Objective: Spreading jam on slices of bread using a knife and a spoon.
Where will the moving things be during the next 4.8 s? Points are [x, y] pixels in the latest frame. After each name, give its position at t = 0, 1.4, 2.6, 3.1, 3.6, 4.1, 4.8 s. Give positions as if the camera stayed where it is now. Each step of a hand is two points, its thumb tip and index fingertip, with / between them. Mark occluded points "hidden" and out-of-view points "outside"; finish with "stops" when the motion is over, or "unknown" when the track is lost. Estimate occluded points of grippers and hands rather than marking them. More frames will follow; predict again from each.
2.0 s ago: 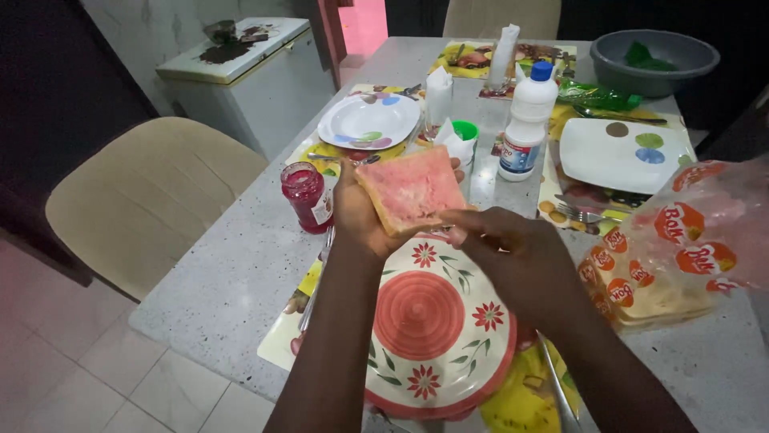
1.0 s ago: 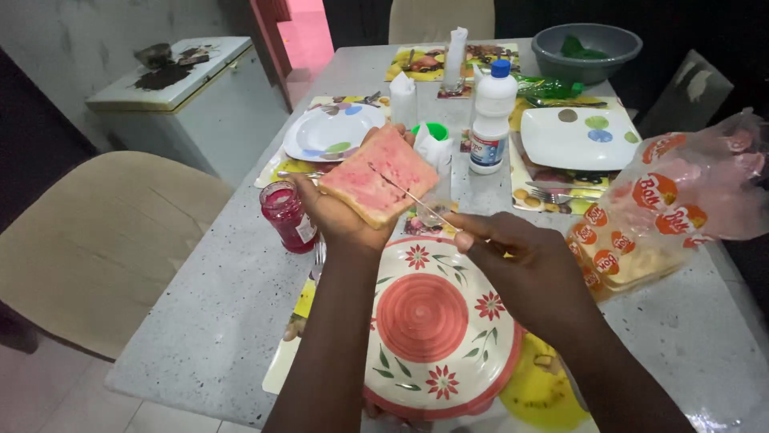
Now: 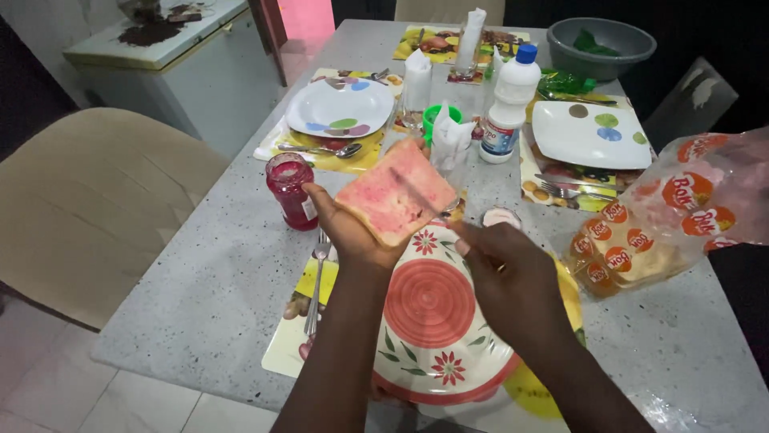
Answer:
bread slice fully coated with pink jam: [398, 192] [396, 241] [453, 281] [461, 255] stops
metal table knife: [437, 213] [531, 225] [545, 246] [545, 226] [506, 195] [504, 196] [510, 194]
clear plastic bread bag with orange logos: [661, 219] [661, 219] [661, 219] [661, 219] [661, 219] [683, 229] [627, 235]
left hand: [298, 184]/[391, 143] [319, 212]/[391, 200] [422, 230]/[412, 220] [515, 209]/[507, 196] outside [725, 176]/[766, 165] [602, 229]/[600, 226]
right hand: [462, 250]/[458, 227] [556, 258]/[537, 245] [565, 276]/[552, 260] [563, 258]/[556, 244] [517, 244]/[523, 239] [510, 253]/[520, 243] [513, 253]/[517, 251]

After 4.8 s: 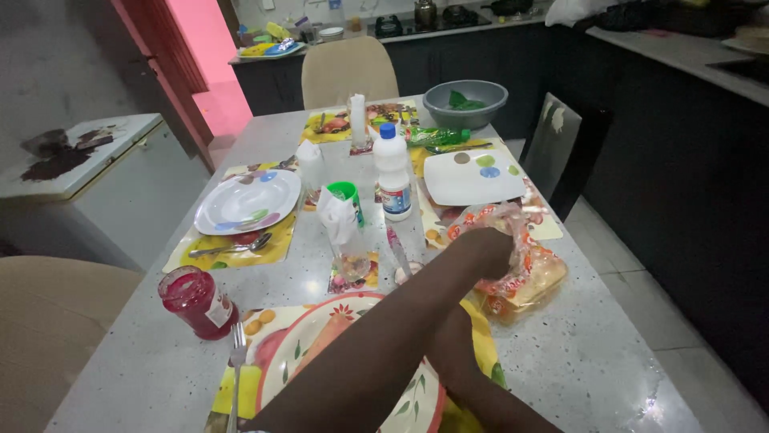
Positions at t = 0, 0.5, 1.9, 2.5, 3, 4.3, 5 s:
pale white bread slice: hidden hidden hidden hidden hidden [491, 150] [278, 283]
metal table knife: [400, 255] [403, 254] [397, 254] [398, 260] [399, 261] hidden [389, 236]
clear plastic bread bag with orange logos: [519, 265] [525, 266] [526, 258] [525, 257] [518, 262] [504, 252] [504, 252]
left hand: [497, 264]/[496, 261] [526, 264]/[528, 257] [523, 255]/[528, 255] [544, 216]/[544, 211] [538, 198]/[539, 194] [456, 135]/[462, 139] [233, 299]/[263, 268]
right hand: [414, 312]/[420, 307] [414, 310]/[422, 300] [413, 313]/[418, 308] [412, 319]/[422, 300] [414, 323]/[427, 302] [422, 257]/[418, 259] [402, 256]/[397, 241]

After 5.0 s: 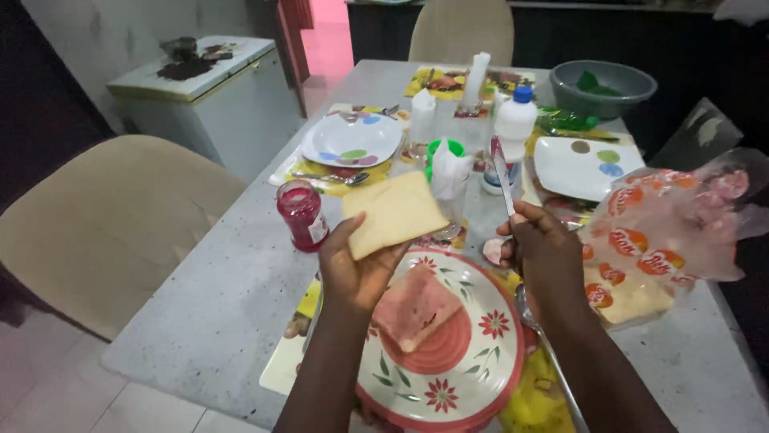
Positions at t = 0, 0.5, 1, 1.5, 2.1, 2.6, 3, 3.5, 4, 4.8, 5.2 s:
pale white bread slice: [394, 214] [370, 244] [376, 213] [373, 174] [399, 201] [401, 207] [408, 204] [393, 198] [379, 198] [384, 201] [369, 195]
metal table knife: [507, 198] [454, 232] [425, 231] [460, 216] [459, 207] [454, 202] [458, 200] [460, 208] [481, 226] [455, 223] [489, 221]
left hand: [357, 216]/[380, 197] [306, 250]/[352, 227] [304, 221]/[364, 195] [294, 180]/[345, 147] [314, 187]/[386, 162] [315, 186]/[396, 163] [316, 193]/[401, 165] [301, 188]/[386, 158] [293, 189]/[371, 156] [295, 193]/[373, 160] [283, 185]/[358, 150]
right hand: [517, 221]/[512, 206] [471, 257]/[460, 240] [447, 271]/[438, 248] [480, 243]/[468, 225] [471, 244]/[471, 218] [463, 239]/[468, 212] [465, 235]/[468, 203] [478, 244]/[472, 212] [494, 254]/[495, 229] [476, 245]/[468, 226] [510, 243]/[503, 228]

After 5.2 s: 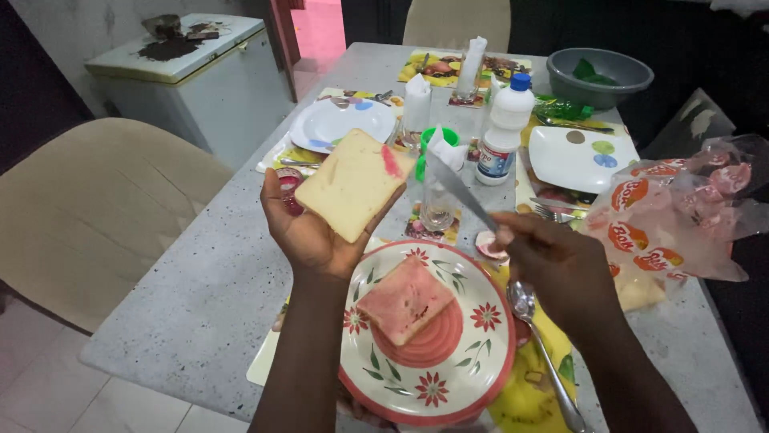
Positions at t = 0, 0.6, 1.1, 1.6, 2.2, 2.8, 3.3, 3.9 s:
pale white bread slice: [356, 185] [374, 193] [368, 193] [372, 188] [368, 185] [375, 189] [368, 185] [376, 187]
metal table knife: [481, 213] [449, 203] [450, 214] [462, 208] [464, 208] [473, 198] [472, 214] [458, 206]
left hand: [262, 175]/[344, 137] [286, 175]/[367, 146] [288, 175]/[359, 145] [283, 176]/[368, 143] [276, 170]/[358, 137] [271, 173]/[341, 137] [268, 178]/[328, 140] [274, 169]/[340, 128]
right hand: [503, 237]/[495, 220] [471, 230]/[464, 208] [480, 247]/[469, 230] [483, 244]/[482, 220] [484, 242]/[483, 212] [494, 232]/[492, 204] [499, 249]/[494, 225] [483, 241]/[473, 211]

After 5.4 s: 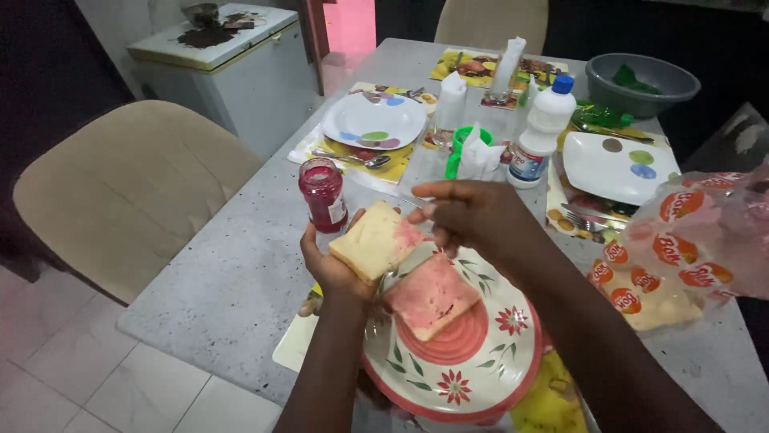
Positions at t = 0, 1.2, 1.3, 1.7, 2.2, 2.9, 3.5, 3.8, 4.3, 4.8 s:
pale white bread slice: [376, 241] [344, 243] [344, 242] [345, 244] [343, 246] [347, 247] [365, 231] [391, 211] [421, 202] [417, 199]
metal table knife: [415, 202] [326, 154] [327, 155] [338, 159] [358, 148] [383, 166] [401, 162] [452, 191] [490, 202] [487, 207]
left hand: [307, 227]/[366, 208] [279, 229]/[318, 213] [279, 229]/[316, 209] [279, 229]/[317, 211] [278, 230]/[318, 209] [282, 232]/[324, 208] [307, 224]/[347, 204] [318, 198]/[359, 177] [344, 180]/[416, 162] [339, 175]/[415, 154]
right hand: [435, 208]/[418, 196] [317, 143]/[335, 155] [318, 147]/[334, 160] [333, 138]/[339, 159] [375, 123]/[367, 137] [424, 164]/[413, 167] [447, 179]/[429, 172] [480, 235]/[461, 210] [517, 243]/[510, 219] [510, 243]/[506, 214]

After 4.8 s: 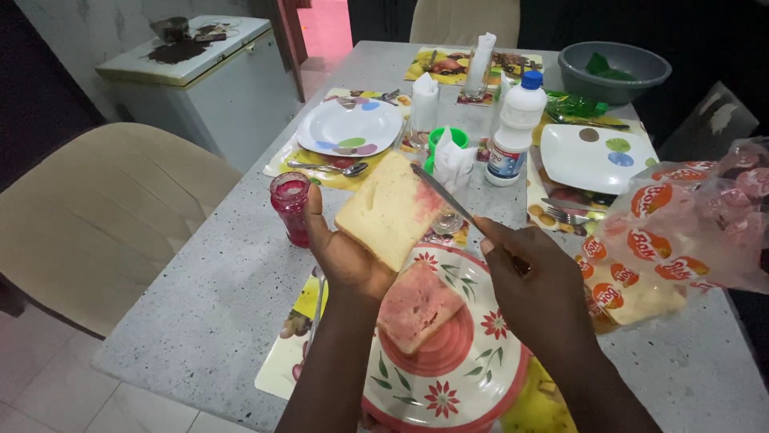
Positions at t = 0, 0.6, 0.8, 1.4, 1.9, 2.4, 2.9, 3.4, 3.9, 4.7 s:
pale white bread slice: [390, 209] [380, 206] [381, 207] [391, 211] [380, 212] [396, 218] [395, 219] [384, 209] [393, 223] [378, 231]
metal table knife: [463, 212] [431, 227] [432, 228] [447, 204] [422, 238] [450, 205] [430, 219] [440, 216] [467, 183] [452, 202]
left hand: [307, 192]/[385, 163] [300, 190]/[376, 156] [299, 187]/[377, 156] [308, 186]/[392, 159] [302, 189]/[380, 161] [312, 190]/[394, 164] [314, 186]/[397, 161] [305, 199]/[372, 168] [310, 202]/[386, 190] [291, 203]/[374, 193]
right hand: [488, 248]/[482, 218] [470, 269]/[456, 242] [481, 273]/[458, 242] [477, 240]/[469, 210] [458, 277]/[444, 247] [474, 241]/[467, 220] [454, 259]/[448, 229] [475, 250]/[458, 232] [489, 208]/[481, 186] [491, 217]/[480, 208]

